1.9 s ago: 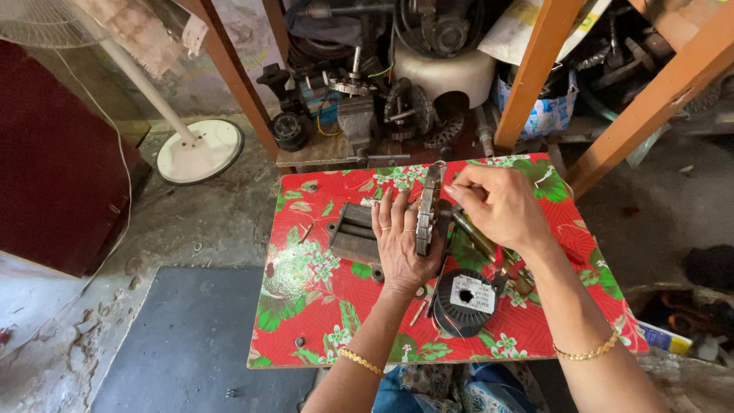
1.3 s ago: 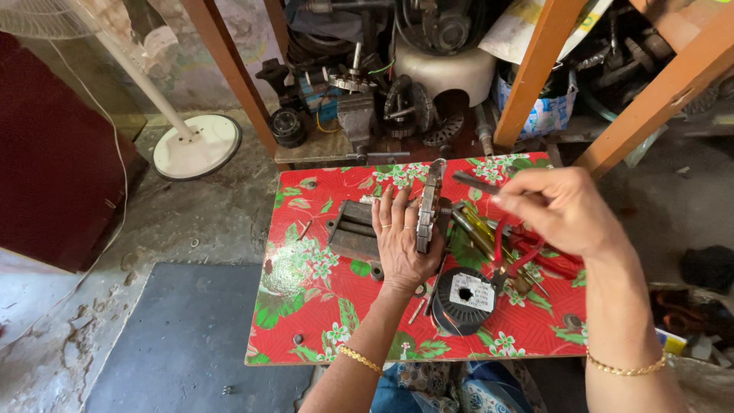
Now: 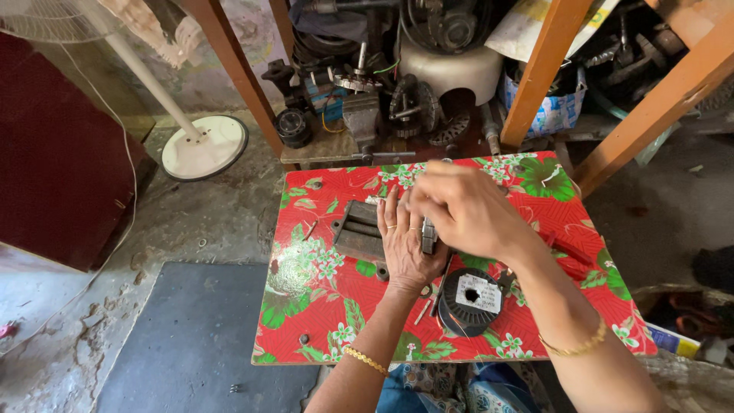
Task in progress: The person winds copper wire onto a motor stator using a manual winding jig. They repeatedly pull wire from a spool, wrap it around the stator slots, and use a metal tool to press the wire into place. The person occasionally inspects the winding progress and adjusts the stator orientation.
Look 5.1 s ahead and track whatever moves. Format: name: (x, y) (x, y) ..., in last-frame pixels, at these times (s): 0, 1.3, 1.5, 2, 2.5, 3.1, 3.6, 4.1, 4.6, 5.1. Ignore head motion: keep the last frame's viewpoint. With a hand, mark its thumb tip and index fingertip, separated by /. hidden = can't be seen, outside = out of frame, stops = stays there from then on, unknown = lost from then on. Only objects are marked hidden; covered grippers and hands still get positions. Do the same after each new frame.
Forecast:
black spool of copper wire: (469, 303) (475, 315) (490, 315) (495, 247) (453, 237) (502, 278) (491, 265) (522, 285) (494, 293) (478, 277)
left hand: (446, 234)/(421, 191) (490, 324)/(469, 272) (514, 335)/(469, 271) (468, 250)/(435, 210) (403, 244)/(393, 215) (497, 286)/(475, 231) (482, 273)/(460, 220) (497, 280)/(483, 219) (488, 291)/(479, 233) (421, 254)/(438, 231)
right hand: (417, 205)/(430, 204) (480, 288)/(476, 277) (477, 285)/(471, 274) (609, 237)/(529, 192) (488, 263)/(471, 271) (544, 269)/(537, 265) (529, 230)/(526, 228) (499, 200)/(499, 202) (502, 252)/(500, 260) (506, 345)/(502, 347)

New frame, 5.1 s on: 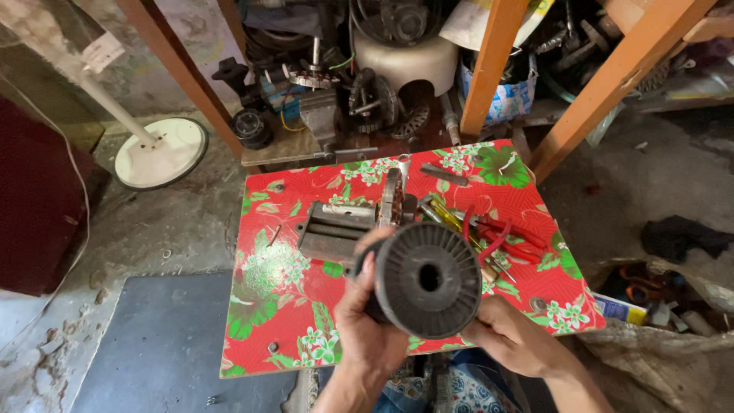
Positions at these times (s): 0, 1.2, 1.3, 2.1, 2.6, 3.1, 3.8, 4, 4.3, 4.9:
black spool of copper wire: (422, 281) (351, 245) (344, 251) (394, 236) (378, 241) (376, 185) (308, 174) (293, 180) (286, 206) (332, 280)
left hand: (368, 262)/(386, 236) (336, 247)/(297, 217) (358, 246)/(313, 221) (359, 222)/(352, 172) (356, 240)/(338, 185) (360, 194)/(332, 152) (333, 194)/(312, 130) (309, 196)/(288, 148) (300, 197)/(267, 168) (353, 262)/(313, 236)
right hand: (467, 334)/(464, 337) (381, 320)/(381, 316) (407, 312)/(407, 311) (398, 219)/(407, 222) (401, 231)/(395, 218) (394, 217)/(393, 194) (373, 191)/(373, 184) (358, 191)/(353, 187) (367, 196)/(359, 190) (378, 201)/(371, 199)

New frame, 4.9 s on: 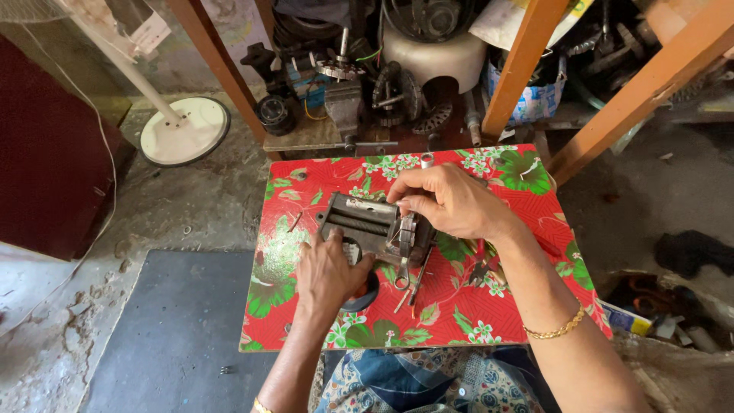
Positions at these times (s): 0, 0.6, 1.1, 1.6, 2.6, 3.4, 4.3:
black spool of copper wire: (352, 273) (360, 261) (360, 258) (333, 257) (333, 271) (346, 288) (346, 288)
left hand: (372, 257)/(335, 229) (374, 243)/(330, 212) (387, 242)/(333, 216) (353, 242)/(305, 224) (355, 262)/(309, 245) (394, 217)/(398, 170) (389, 204)/(386, 197)
right hand: (404, 204)/(396, 201) (422, 209)/(430, 202) (406, 194)/(414, 193) (388, 193)/(399, 191) (396, 278)/(394, 258) (406, 221)/(414, 216) (392, 265)/(392, 261)

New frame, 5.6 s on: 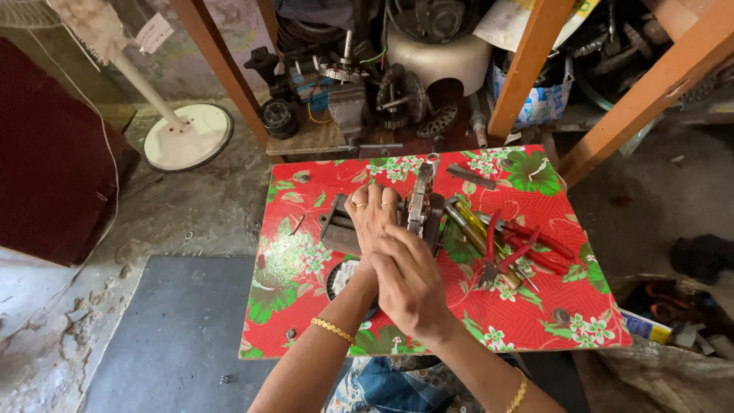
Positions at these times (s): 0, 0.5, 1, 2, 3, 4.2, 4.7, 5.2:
left hand: (400, 205)/(393, 199) (399, 207)/(395, 198) (403, 207)/(394, 197) (398, 207)/(394, 198) (393, 211)/(394, 184) (411, 237)/(406, 229) (437, 231)/(439, 227) (392, 175)/(389, 183)
right hand: (380, 256)/(375, 249) (405, 240)/(405, 235) (440, 225)/(446, 219) (412, 280)/(428, 272) (469, 163)/(437, 163) (437, 166)/(421, 166) stops

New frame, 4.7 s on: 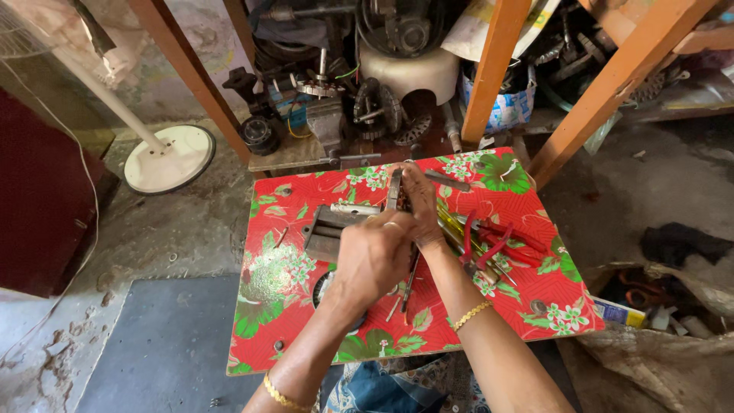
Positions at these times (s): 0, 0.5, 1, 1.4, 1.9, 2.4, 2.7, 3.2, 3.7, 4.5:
left hand: (408, 230)/(409, 226) (362, 181)/(361, 188) (301, 192)/(302, 203) (332, 223)/(332, 189) (372, 227)/(370, 227) (367, 178)/(367, 178) (304, 194)/(301, 199) (378, 217)/(380, 204) (383, 230)/(381, 228) (310, 204)/(303, 194)

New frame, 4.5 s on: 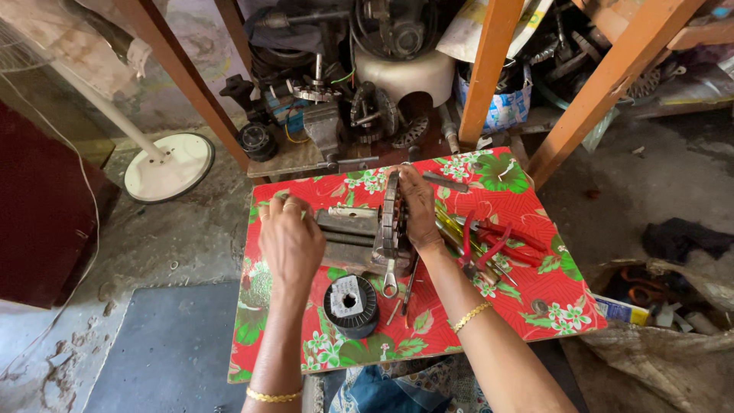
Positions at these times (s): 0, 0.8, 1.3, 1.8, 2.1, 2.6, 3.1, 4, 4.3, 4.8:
left hand: (307, 208)/(300, 198) (374, 235)/(376, 228) (379, 186)/(380, 185) (300, 222)/(294, 199) (371, 235)/(379, 201) (367, 233)/(375, 227) (380, 207)/(391, 201) (371, 230)/(378, 216) (372, 231)/(379, 227) (312, 197)/(310, 196)

